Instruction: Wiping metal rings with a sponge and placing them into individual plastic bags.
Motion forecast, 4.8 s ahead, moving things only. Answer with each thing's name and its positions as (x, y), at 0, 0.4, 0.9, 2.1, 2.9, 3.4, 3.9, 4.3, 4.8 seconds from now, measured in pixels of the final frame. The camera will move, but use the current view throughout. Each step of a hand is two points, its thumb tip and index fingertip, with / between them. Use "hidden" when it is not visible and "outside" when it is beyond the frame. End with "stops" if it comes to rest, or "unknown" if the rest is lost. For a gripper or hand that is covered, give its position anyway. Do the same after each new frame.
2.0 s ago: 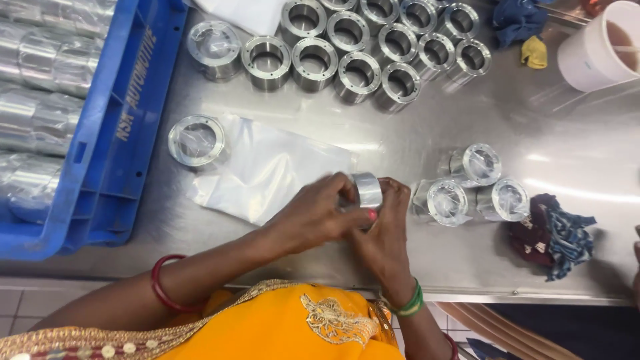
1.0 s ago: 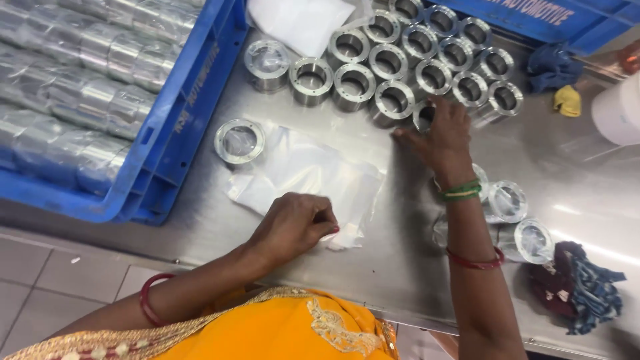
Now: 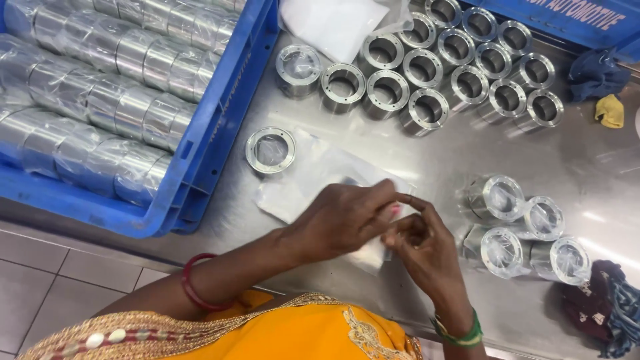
flanged steel ring: (400, 228) (381, 220) (429, 227) hidden (548, 187) stops
flanged steel ring: (542, 110) (542, 110) (542, 110) (522, 135) (390, 235) (397, 238) (409, 225) (463, 244) (581, 190)
clear plastic bag: (360, 220) (408, 229) (434, 230) hidden (558, 189) (558, 189) (558, 189) (558, 189) hidden
clear plastic bag: hidden hidden hidden (346, 196) (360, 228) (419, 244) (410, 226) (462, 244) (584, 191)
left hand: (397, 209)/(386, 201) (356, 242)/(380, 196) (422, 250)/(403, 219) (378, 238)/(363, 235) (378, 219)/(363, 219) (408, 249)/(405, 241) (409, 242)/(395, 205) (422, 283)/(421, 232) (388, 251)/(385, 249)
right hand: (388, 232)/(397, 218) (395, 242)/(397, 227) (392, 244)/(437, 218) (486, 146)/(528, 116) (399, 225)/(402, 222) (387, 249)/(396, 231) (392, 256)/(409, 232) (466, 223)/(497, 205) (606, 175)/(614, 178)

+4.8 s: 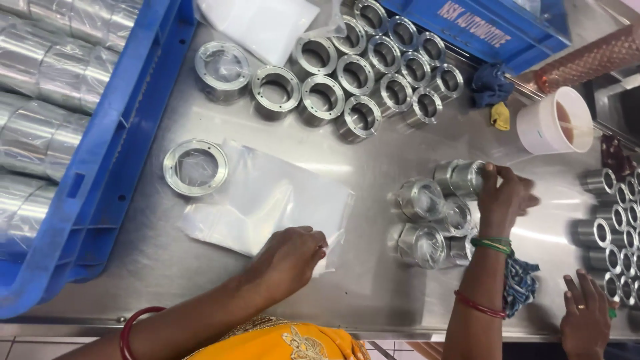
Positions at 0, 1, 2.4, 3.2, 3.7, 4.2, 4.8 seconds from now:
flanged steel ring: (359, 119) (365, 224) (343, 238) (464, 222) (471, 222) stops
flanged steel ring: (393, 95) (393, 95) (393, 95) (393, 95) (390, 86) (356, 181) (326, 247)
clear plastic bag: (285, 205) (273, 208) (346, 246) (466, 222) (472, 227) stops
clear plastic bag: hidden hidden hidden (270, 216) (275, 205) (263, 210) (295, 249)
left hand: (320, 253)/(317, 251) (310, 235)/(304, 236) (345, 244)/(320, 227) (316, 253)/(316, 250) (324, 262)/(310, 248) (313, 224)/(306, 225) (328, 231)/(318, 223)
right hand: (485, 165)/(490, 167) (363, 224)/(358, 182) (307, 253)/(353, 221) (485, 208)/(494, 214) (373, 95)/(416, 53) (336, 179)/(367, 154) (330, 234)/(341, 215)

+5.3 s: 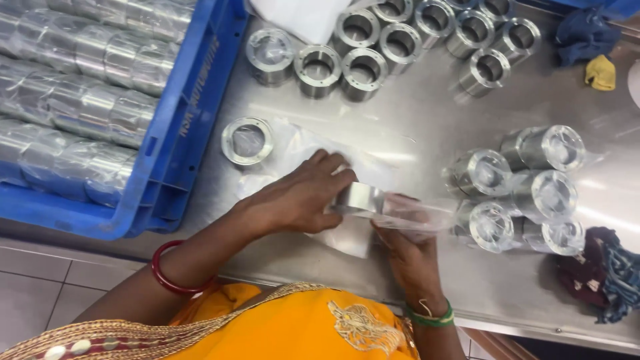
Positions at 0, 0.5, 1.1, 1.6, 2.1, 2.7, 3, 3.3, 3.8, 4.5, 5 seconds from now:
flanged steel ring: (361, 199) (398, 203) (600, 256) (566, 241) (613, 188) (615, 181) stops
flanged steel ring: (486, 72) (486, 72) (486, 72) (486, 72) (486, 72) (486, 72) (478, 84) (471, 96) (457, 117) (403, 208) (335, 176)
flanged steel ring: (472, 32) (472, 32) (472, 32) (472, 32) (472, 32) (472, 32) (490, 25) (484, 35) (433, 94) stops
flanged steel ring: (517, 39) (517, 39) (517, 39) (517, 39) (517, 39) (532, 38) (539, 38) (535, 48) (483, 85) (484, 93) (484, 93)
flanged steel ring: (494, 8) (494, 8) (494, 8) (494, 8) (494, 8) (494, 8) outside (513, 7) (453, 57) stops
clear plastic bag: (392, 209) (400, 206) (606, 256) (573, 241) (619, 187) (622, 178) (622, 178) (622, 178) (622, 178) hidden hidden
clear plastic bag: hidden hidden hidden (337, 187) (338, 190) (336, 187) (333, 184) (334, 185) (333, 181) (330, 180) (358, 189)
left hand: (340, 224)/(360, 182) (402, 228)/(380, 191) (394, 266)/(398, 211) (351, 225)/(349, 225) (367, 240)/(346, 238) (369, 220)/(362, 222) (365, 223)/(357, 221) (364, 221)/(358, 221) (368, 209)/(359, 214) (361, 207)/(355, 210) (429, 200)/(416, 195)
right hand: (381, 226)/(386, 206) (375, 229)/(407, 198) (616, 240)/(622, 243) outside (587, 235)/(638, 187) (512, 26)/(548, 7) (495, 16)/(524, 2) (488, 33)/(514, 19) (419, 116)/(477, 82) (407, 207)/(406, 165) (380, 222)/(411, 191)

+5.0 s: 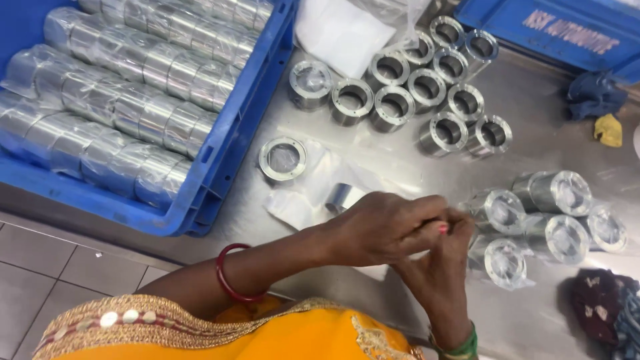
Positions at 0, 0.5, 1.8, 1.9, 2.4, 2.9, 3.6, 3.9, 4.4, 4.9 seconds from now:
flanged steel ring: (345, 199) (393, 216) (580, 287) stops
flanged steel ring: (445, 134) (445, 134) (445, 134) (445, 134) (437, 144) (382, 235) (379, 238) (399, 233) (440, 272) (600, 300)
clear plastic bag: (365, 212) (401, 238) (580, 285) (580, 285) (580, 285) (580, 285) (580, 285) (580, 285) (580, 285) hidden
clear plastic bag: hidden hidden (356, 211) (353, 211) (350, 205) (349, 211) (406, 254) (393, 252) (444, 273) (602, 300)
left hand: (429, 227)/(418, 223) (377, 234)/(379, 206) (377, 256)/(373, 257) (378, 262)/(367, 261) (384, 240)/(377, 240) (365, 215)/(359, 216) (374, 261)/(398, 213) (397, 250)/(388, 222) (423, 273)/(415, 243) (382, 269)/(377, 260)
right hand: (383, 245)/(414, 219) (401, 252)/(399, 244) (627, 254)/(639, 254) (581, 206)/(594, 197) (406, 147)/(450, 116) (385, 228)/(396, 209) (395, 268)/(399, 248) (402, 271)/(396, 255) (446, 263)/(478, 255) outside

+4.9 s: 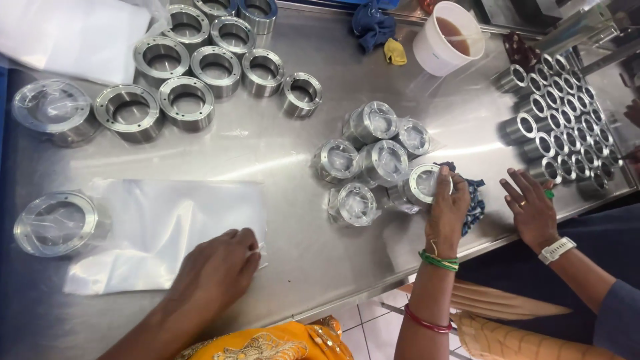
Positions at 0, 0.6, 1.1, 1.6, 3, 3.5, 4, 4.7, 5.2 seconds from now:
flanged steel ring: (427, 184) (422, 181) (414, 176) stops
flanged steel ring: (300, 95) (300, 95) (275, 123) (251, 234) (276, 216) (310, 162) (319, 115) stops
flanged steel ring: (262, 72) (262, 72) (262, 72) (262, 72) (262, 72) (262, 72) (267, 60) (269, 155) (240, 238)
clear plastic bag: hidden (197, 227) (192, 222) (208, 226) (281, 220) (312, 162) (327, 114) stops
clear plastic bag: hidden hidden hidden hidden hidden hidden hidden (181, 221) (207, 239)
left hand: (255, 258)/(250, 251) (258, 261)/(236, 257) (245, 238)/(242, 240) (234, 233)/(234, 242) (274, 240)/(257, 217) (267, 238)/(249, 205) (253, 258)/(249, 245) (243, 254)/(239, 249) (221, 237)/(212, 244)
right hand: (513, 197)/(504, 182) (387, 107)/(399, 93) (256, 141)/(283, 100) (251, 235)/(260, 200) (283, 250)/(281, 224) (301, 137)/(311, 135) (264, 84)/(283, 45) (264, 157)/(269, 137) (236, 228)/(260, 207)

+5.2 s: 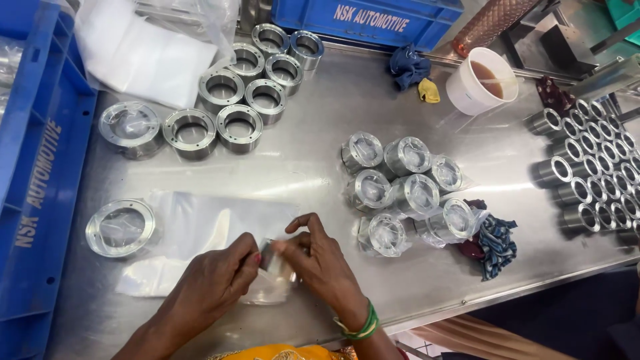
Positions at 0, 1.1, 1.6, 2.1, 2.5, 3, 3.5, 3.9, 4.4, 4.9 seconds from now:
flanged steel ring: (277, 257) (294, 221) (334, 191) (361, 138) stops
flanged steel ring: (239, 128) (239, 128) (239, 128) (239, 128) (239, 128) (236, 131) (302, 236) (236, 231) (295, 233) (322, 220)
clear plastic bag: (250, 255) (295, 224) (336, 191) (362, 138) stops
clear plastic bag: hidden hidden hidden (263, 224) (258, 219) (247, 223) (245, 237) (264, 234) (318, 234) (323, 221)
left hand: (259, 255)/(249, 261) (299, 241)/(277, 216) (306, 277)/(292, 228) (298, 269)/(290, 258) (287, 269)/(294, 258) (288, 259)/(277, 257) (277, 237)/(273, 247) (307, 221)/(303, 220) (278, 255)/(271, 226) (323, 249)/(306, 228)
right hand: (272, 248)/(294, 229) (305, 255)/(304, 228) (333, 169)/(347, 153) (359, 119)/(362, 117) (279, 126)/(286, 96) (226, 153)/(234, 105) (310, 242)/(305, 215) (289, 254)/(303, 210) (312, 240)/(315, 234) (319, 225)/(337, 196)

